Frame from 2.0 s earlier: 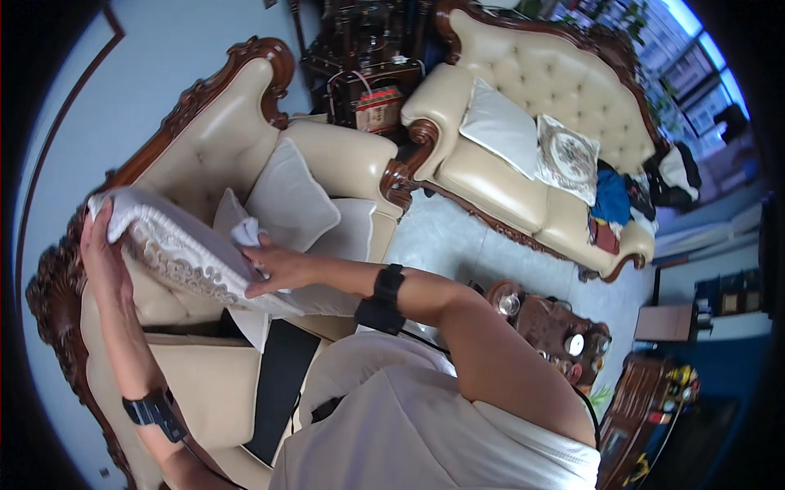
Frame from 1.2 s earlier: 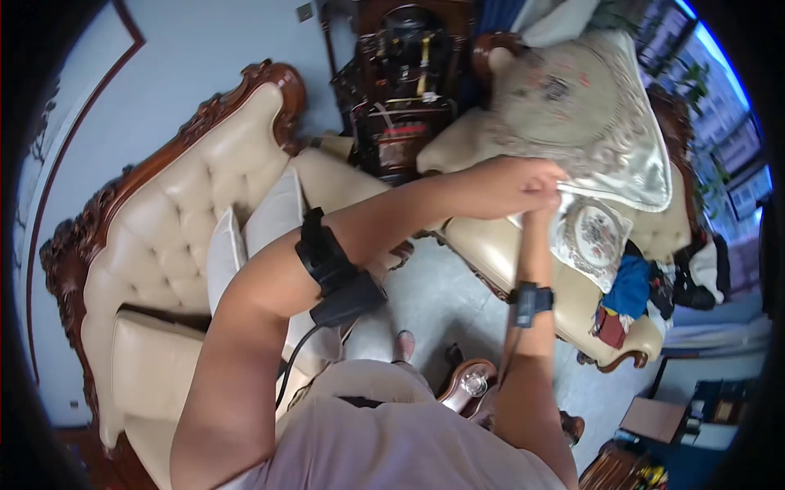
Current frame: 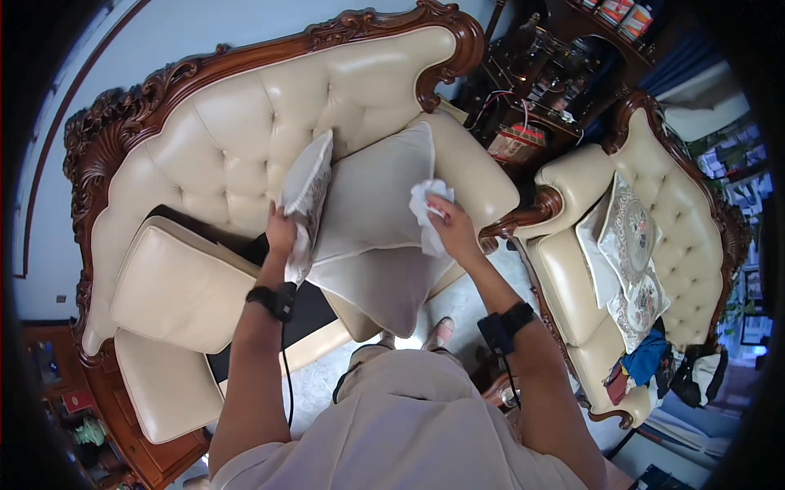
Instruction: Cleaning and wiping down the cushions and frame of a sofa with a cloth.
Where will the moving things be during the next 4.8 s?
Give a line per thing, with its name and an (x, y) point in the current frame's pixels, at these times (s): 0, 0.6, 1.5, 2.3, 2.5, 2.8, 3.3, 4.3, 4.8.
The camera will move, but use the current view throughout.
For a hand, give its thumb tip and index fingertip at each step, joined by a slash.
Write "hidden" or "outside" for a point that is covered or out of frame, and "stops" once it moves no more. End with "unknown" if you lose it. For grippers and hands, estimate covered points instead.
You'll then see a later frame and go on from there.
white cleaning cloth: (429, 211) (438, 198) (535, 193) (436, 241) (516, 247) (647, 280) (559, 278) (439, 223) (442, 204)
floral embroidered pillow: (307, 202) (342, 120) (470, 99) (555, 168) (609, 190) (693, 220) (650, 258) stops
floral embroidered pillow: (374, 192) (374, 192) (374, 192) (374, 192) (374, 192) (374, 192) (374, 192) (345, 147) (329, 119)
left hand: (292, 214)/(283, 203) (288, 116)/(307, 106) (436, 45)/(462, 55) (555, 123)/(562, 133) (608, 132)/(619, 146) (663, 168)/(639, 134) (462, 180)/(459, 176) (367, 202)/(369, 169) (326, 115)/(329, 115)
right hand: (431, 217)/(431, 199) (438, 196)/(427, 182) (528, 211)/(535, 195) (454, 223)/(447, 233) (544, 243)/(544, 237) (656, 280)/(644, 280) (578, 266)/(577, 266) (442, 219)/(451, 211) (443, 200)/(451, 191)

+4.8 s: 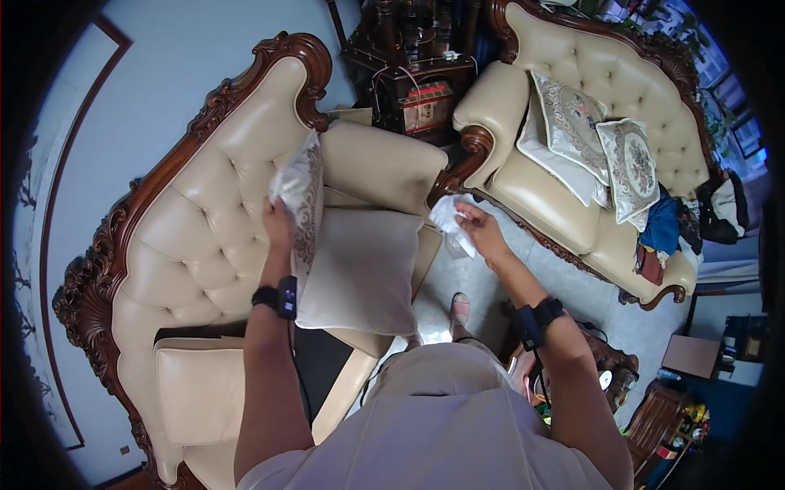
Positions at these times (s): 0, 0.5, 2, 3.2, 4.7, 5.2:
white cleaning cloth: (453, 224) (312, 125) (516, 176) (422, 274) (517, 183) (431, 202)
floral embroidered pillow: (302, 202) (310, 168) (480, 119) (457, 163) (530, 118) (530, 118)
left hand: (279, 199)/(279, 197) (241, 145)/(248, 134) (427, 30)/(443, 33) (408, 110)/(425, 113) (470, 138)/(471, 146) (335, 211)/(339, 214)
right hand: (453, 221)/(452, 208) (340, 165)/(324, 130) (493, 197)/(510, 175) (463, 242)/(427, 245) (522, 179)/(525, 177) (437, 196)/(436, 187)

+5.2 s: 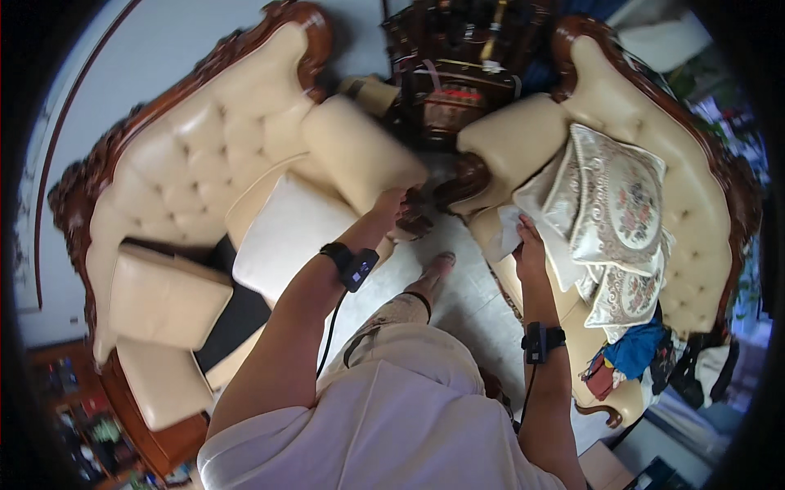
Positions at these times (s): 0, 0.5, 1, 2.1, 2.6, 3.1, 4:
white cleaning cloth: (508, 228) (411, 262) (356, 269) (368, 191) (515, 276) (570, 293) (602, 337)
floral embroidered pillow: (292, 239) (299, 251) (303, 247) (337, 182) (479, 254) (512, 299) (562, 305)
left hand: (405, 187)/(405, 190) (299, 279)/(278, 281) (275, 280)/(285, 282) (294, 160)/(314, 150) (449, 176)/(456, 167) (499, 205)/(505, 193) (538, 203)/(540, 191)
right hand: (518, 226)/(518, 215) (417, 251)/(418, 241) (358, 266)/(364, 256) (348, 223)/(348, 196) (514, 293)/(535, 277) (520, 322)/(544, 298) (564, 331)/(578, 327)

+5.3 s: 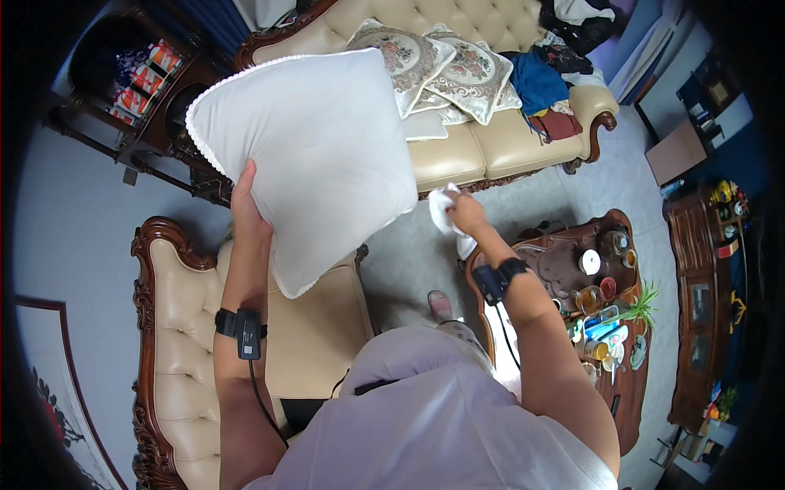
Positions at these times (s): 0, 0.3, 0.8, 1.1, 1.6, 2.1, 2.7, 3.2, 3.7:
white cleaning cloth: (446, 214) (380, 141) (412, 183) (351, 167) (458, 243) (398, 170) (355, 193) (363, 193) hidden
floral embroidered pillow: (313, 159) (319, 177) (304, 187) (308, 190) (308, 195) (315, 181) (299, 186) (308, 195) (364, 200)
left hand: (252, 158)/(270, 150) (272, 161)/(289, 154) (260, 178)/(273, 172) (271, 173)/(280, 166) (248, 187)/(266, 177) (253, 179)/(269, 171) (261, 168)/(275, 159) (299, 177)/(303, 178) (293, 214)/(289, 209)
right hand: (448, 205)/(442, 188) (395, 163)/(389, 139) (421, 195)/(414, 183) (361, 193)/(353, 173) (442, 221)/(437, 215) (399, 199)/(395, 185) (362, 200)/(352, 187) (330, 245)/(349, 192) (401, 201)/(400, 195)

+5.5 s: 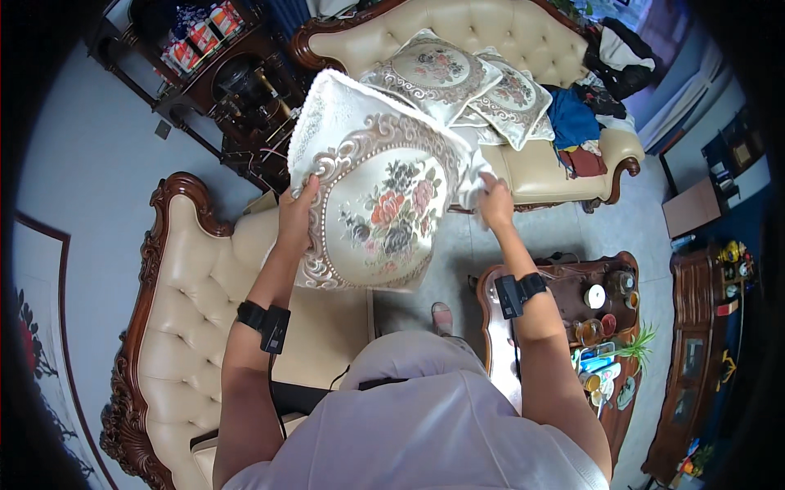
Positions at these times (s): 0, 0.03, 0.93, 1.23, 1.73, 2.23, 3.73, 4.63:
white cleaning cloth: (473, 178) (471, 180) (388, 139) (401, 203) (444, 237) (437, 212) (330, 315) (323, 335)
floral embroidered pillow: (374, 190) (373, 185) (355, 145) (361, 140) (370, 154) (379, 137) (389, 169) hidden
cream leather seat cushion: (321, 331) (321, 331) (321, 331) (321, 331) (321, 331) (321, 331) (321, 331) (314, 381)
left hand: (317, 178)/(322, 172) (316, 176)/(321, 171) (295, 133)/(306, 134) (292, 137)/(306, 135) (300, 142)/(316, 137) (318, 134)/(332, 129) (355, 376)/(361, 374) (399, 405)/(403, 409)
right hand: (482, 193)/(481, 175) (475, 188)/(474, 167) (403, 177)/(391, 157) (417, 220)/(402, 215) (438, 232)/(436, 224) (437, 199)/(437, 195) (331, 311)/(327, 306) (328, 334)/(321, 329)

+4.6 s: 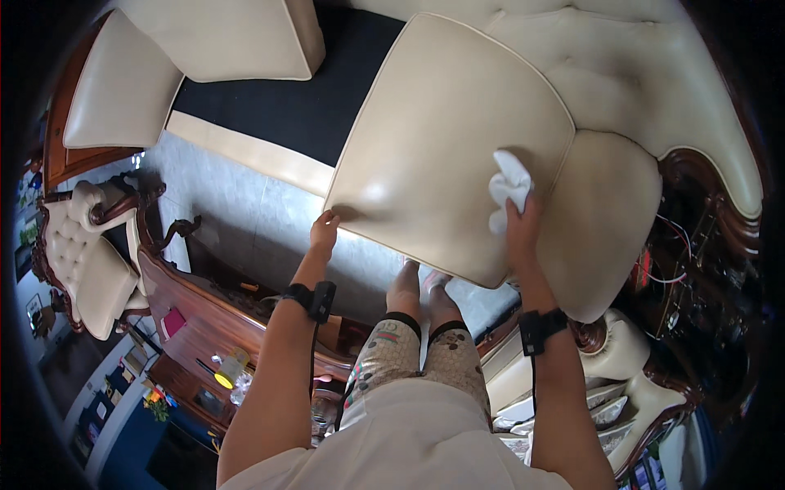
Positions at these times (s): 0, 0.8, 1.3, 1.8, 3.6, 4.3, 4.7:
white cleaning cloth: (509, 187) (402, 117) (518, 125) (503, 141) (509, 107) (474, 92) (519, 127)
cream leather seat cushion: (448, 147) (438, 164) (424, 161) (417, 165) (411, 155) (397, 148) hidden
left hand: (336, 217)/(327, 212) (330, 233)/(347, 227) (329, 211)/(345, 198) (318, 232)/(334, 217) (328, 230)/(301, 225) (358, 222)/(319, 191) unknown
right hand: (507, 201)/(520, 189) (399, 152)/(391, 136) (501, 153)/(511, 138) (484, 180)/(493, 157) (487, 129)/(498, 114) (475, 126)/(481, 110) (520, 131)/(520, 140)

